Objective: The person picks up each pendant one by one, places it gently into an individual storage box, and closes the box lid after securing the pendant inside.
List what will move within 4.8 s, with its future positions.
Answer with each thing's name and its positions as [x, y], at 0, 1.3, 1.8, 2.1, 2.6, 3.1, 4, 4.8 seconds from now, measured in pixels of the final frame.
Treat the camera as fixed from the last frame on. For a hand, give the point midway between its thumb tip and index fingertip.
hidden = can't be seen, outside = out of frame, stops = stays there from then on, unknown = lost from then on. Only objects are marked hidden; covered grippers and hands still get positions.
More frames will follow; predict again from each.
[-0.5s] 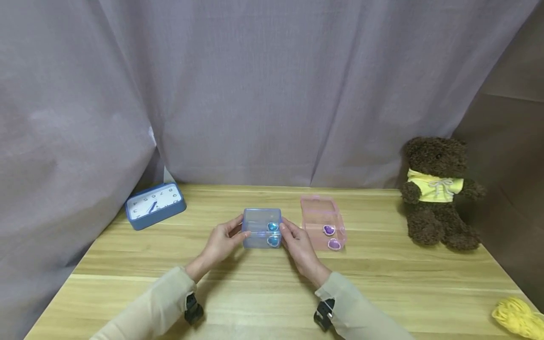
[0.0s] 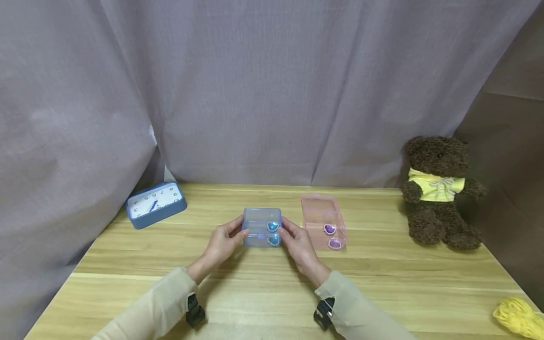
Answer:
left hand: [256, 223] [254, 221] [277, 193] [306, 192] [310, 196] [311, 193] [317, 207] [315, 222]
right hand: [289, 223] [292, 220] [341, 210] [358, 221] [351, 228] [350, 228] [351, 227] [351, 224]

